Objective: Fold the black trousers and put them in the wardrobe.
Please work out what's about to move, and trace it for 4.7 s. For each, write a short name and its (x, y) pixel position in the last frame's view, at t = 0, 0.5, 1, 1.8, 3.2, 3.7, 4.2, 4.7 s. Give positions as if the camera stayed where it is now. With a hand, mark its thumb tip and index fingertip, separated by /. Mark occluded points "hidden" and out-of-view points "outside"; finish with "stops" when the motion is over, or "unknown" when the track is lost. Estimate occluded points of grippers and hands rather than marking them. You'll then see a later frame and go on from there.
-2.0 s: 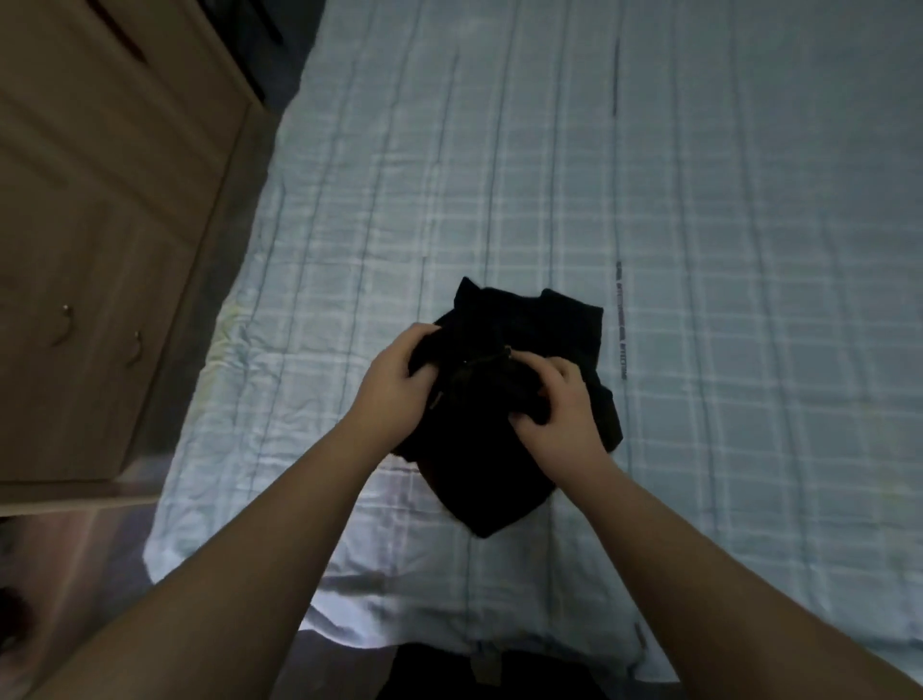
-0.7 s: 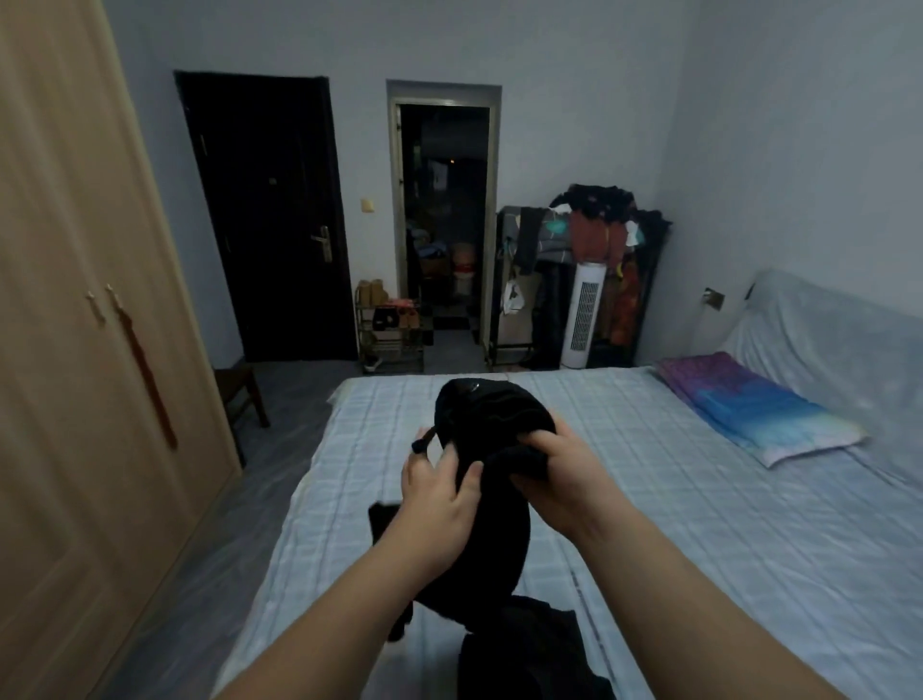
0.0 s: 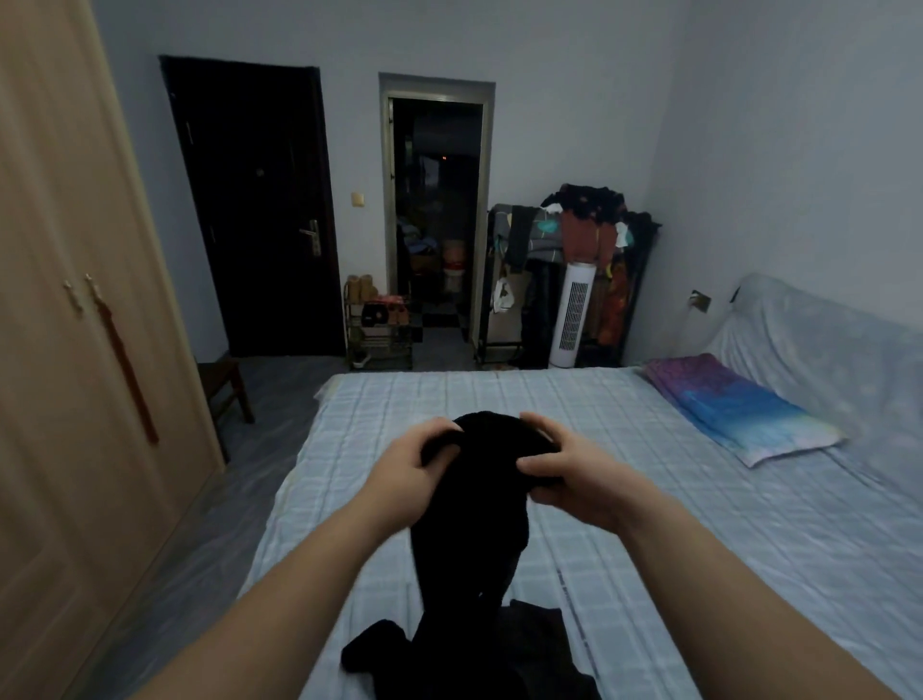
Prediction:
black drawstring trousers: (469, 534) (466, 499) (482, 507) (470, 560) (460, 566) (438, 567) (432, 575) (431, 578)
left hand: (455, 448)/(468, 435) (371, 392)/(361, 377) (382, 400)/(368, 388) (367, 463)/(377, 470) (443, 531)/(455, 504) (425, 510)/(440, 488) (417, 519)/(432, 501) (409, 509)/(424, 495)
right hand: (516, 465)/(506, 434) (599, 396)/(596, 391) (613, 418)/(618, 388) (602, 479)/(577, 481) (541, 515)/(526, 503) (505, 531)/(473, 495) (493, 547)/(482, 526) (509, 551)/(480, 519)

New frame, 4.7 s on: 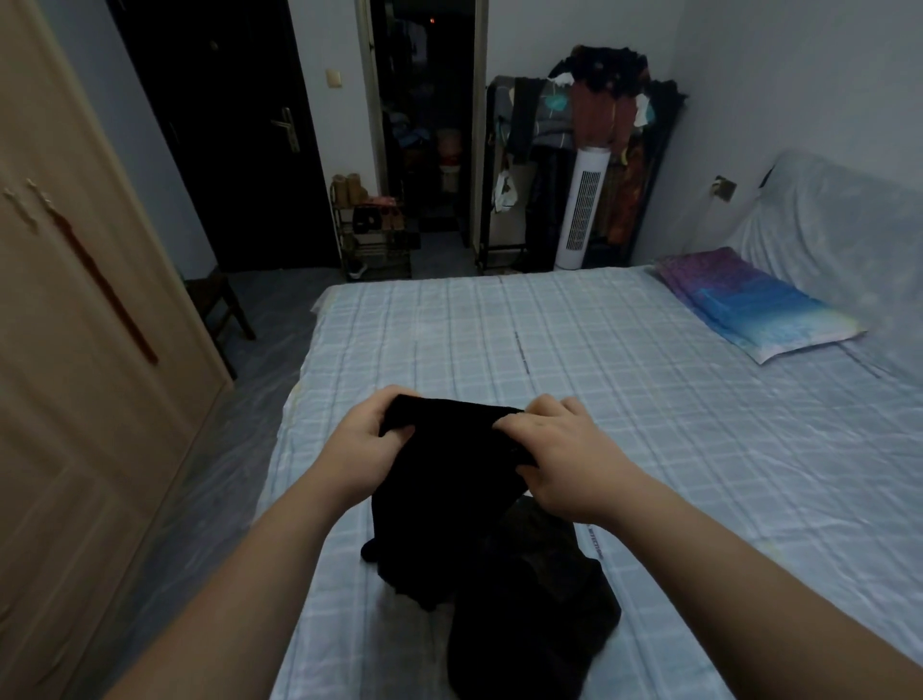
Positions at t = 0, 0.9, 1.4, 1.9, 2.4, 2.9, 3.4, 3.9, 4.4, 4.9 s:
black drawstring trousers: (440, 494) (452, 473) (459, 419) (722, 398) hidden hidden outside (845, 371) (718, 397) (683, 402)
left hand: (411, 425)/(427, 410) (410, 382)/(420, 378) (399, 280)/(406, 270) (590, 42)/(588, 10) unknown
right hand: (522, 464)/(490, 432) (537, 447)/(553, 432) (543, 334)/(532, 302) (835, 64)/(826, 42) outside unknown

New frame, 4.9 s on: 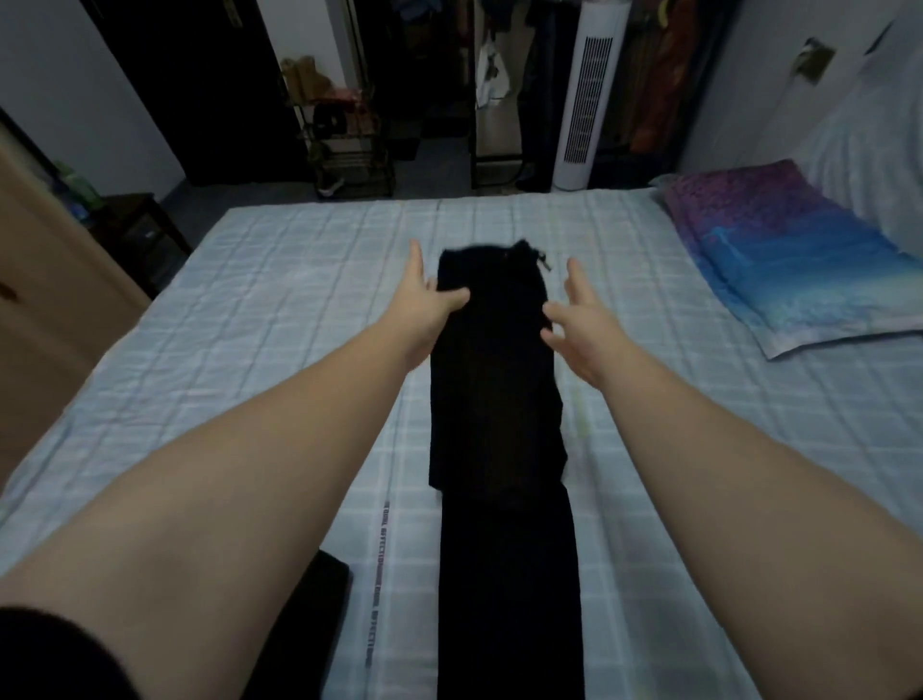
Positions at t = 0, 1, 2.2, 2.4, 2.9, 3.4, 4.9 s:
black drawstring trousers: (502, 469) (497, 543) (503, 532) (500, 532) (472, 627) outside outside
left hand: (468, 300)/(414, 247) outside outside outside outside outside outside
right hand: (545, 308)/(573, 262) outside outside outside outside outside outside

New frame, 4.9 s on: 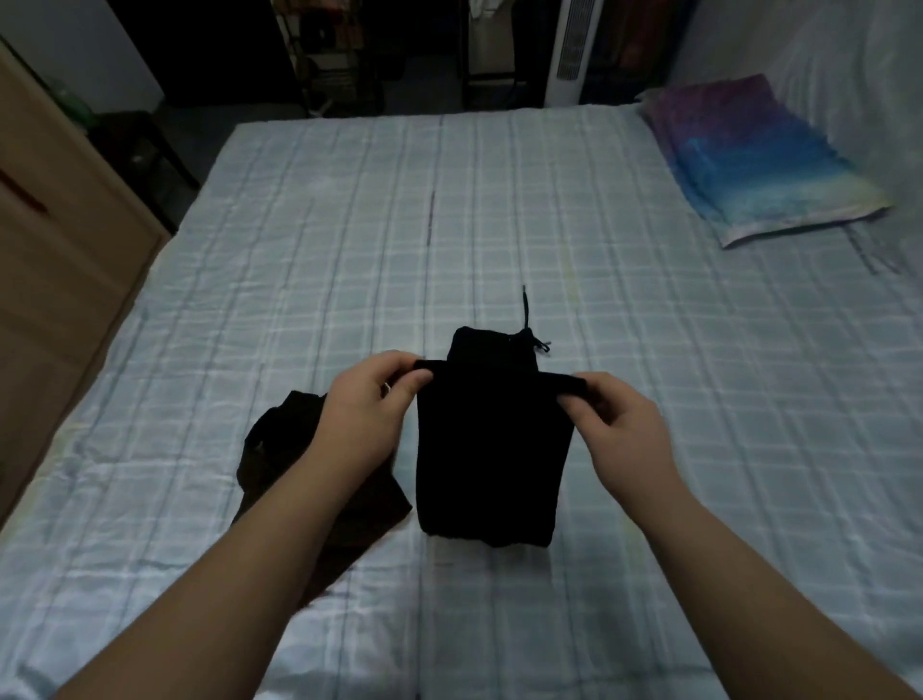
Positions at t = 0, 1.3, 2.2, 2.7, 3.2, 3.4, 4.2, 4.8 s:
black drawstring trousers: (487, 447) (490, 422) (490, 422) (494, 528) (493, 484) (498, 478) (501, 481) (491, 474)
left hand: (426, 373)/(434, 376) (480, 451)/(480, 421) (427, 536)/(459, 501) (421, 647)/(466, 619) (446, 471)/(451, 463) (456, 422)/(448, 412) (463, 451)/(439, 423) (447, 447)/(444, 442)
right hand: (559, 393)/(552, 385) (499, 446)/(505, 417) (529, 543)/(514, 505) (566, 664)/(533, 622) (544, 465)/(537, 459) (541, 424)/(542, 418) (539, 447)/(560, 428) (527, 459)/(527, 440)

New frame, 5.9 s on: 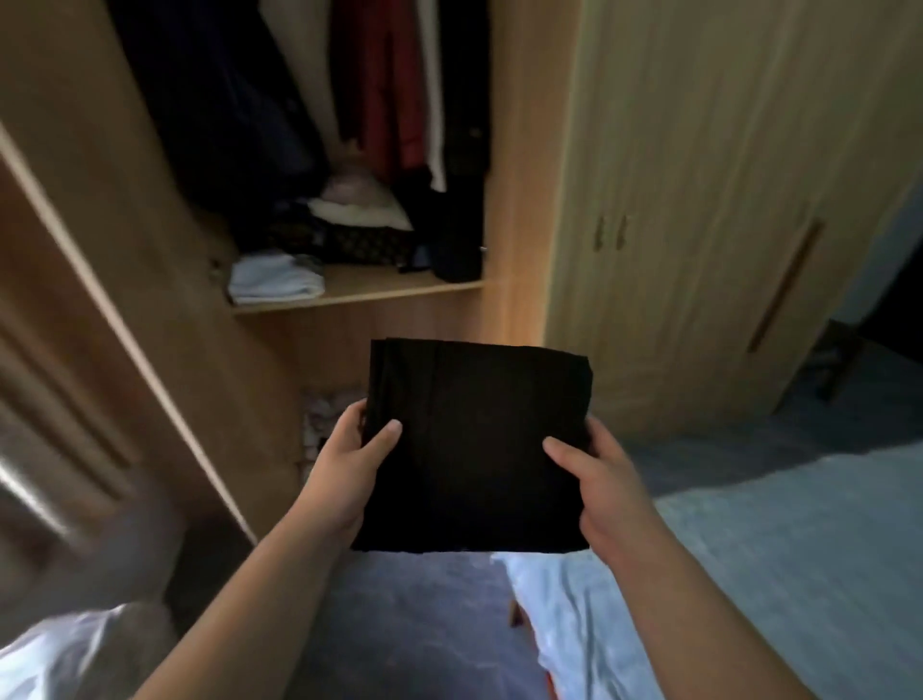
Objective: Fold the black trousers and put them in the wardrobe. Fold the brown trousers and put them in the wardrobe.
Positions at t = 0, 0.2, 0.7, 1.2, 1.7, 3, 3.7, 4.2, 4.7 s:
black drawstring trousers: (476, 447) (385, 400) (350, 314) (315, 274) (283, 259) (278, 259) (278, 259) hidden hidden
left hand: (398, 421)/(395, 401) (308, 392)/(304, 369) (294, 309)/(288, 296) (274, 269)/(269, 264) (248, 240)/(236, 242) (279, 260)/(264, 249) (389, 268)/(391, 257) (550, 422)/(582, 398) (698, 604)/(761, 577)
right hand: (541, 445)/(549, 405) (438, 391)/(452, 356) (386, 309)/(380, 293) (344, 263)/(342, 254) (303, 246)/(306, 253) (281, 238)/(283, 242) (409, 270)/(421, 256) (565, 453)/(612, 444) outside

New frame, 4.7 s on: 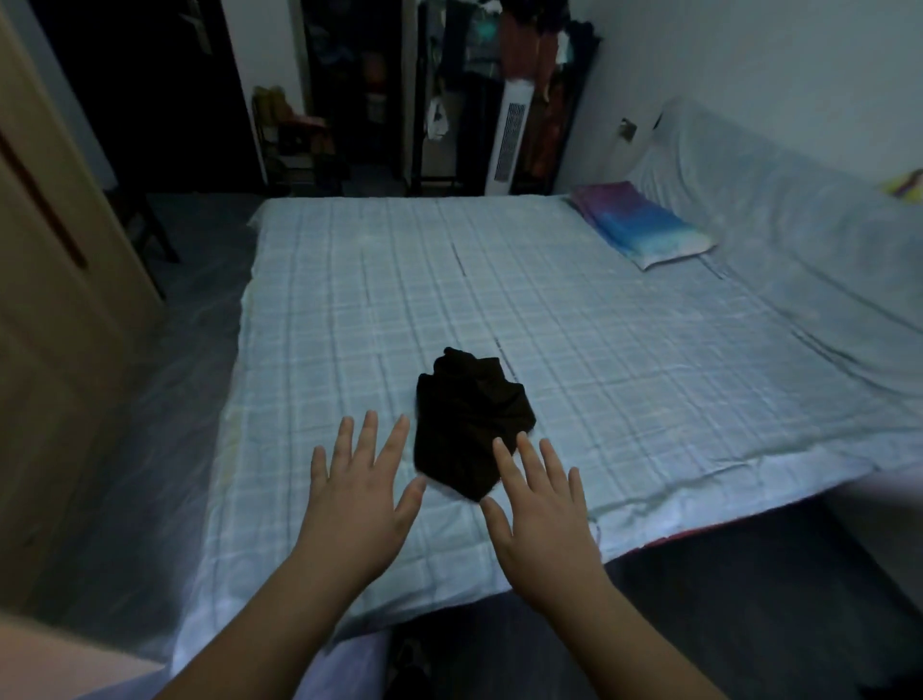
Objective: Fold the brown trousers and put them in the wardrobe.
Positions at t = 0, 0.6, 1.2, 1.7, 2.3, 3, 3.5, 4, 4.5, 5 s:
brown trousers with R label: (469, 419) (469, 419) (478, 403) (474, 408) (505, 333) (623, 222) (720, 104) (734, 89) (730, 76) (677, 107)
left hand: (421, 475)/(399, 410) (451, 361)/(432, 330) (483, 382)/(444, 373) (491, 396)/(465, 395) (500, 293)/(516, 280) (569, 87)/(543, 100) outside outside outside outside
right hand: (492, 497)/(499, 435) (503, 379)/(509, 353) (507, 397)/(497, 363) (519, 428)/(498, 404) (546, 323)/(548, 292) (702, 108)/(699, 108) outside outside outside outside

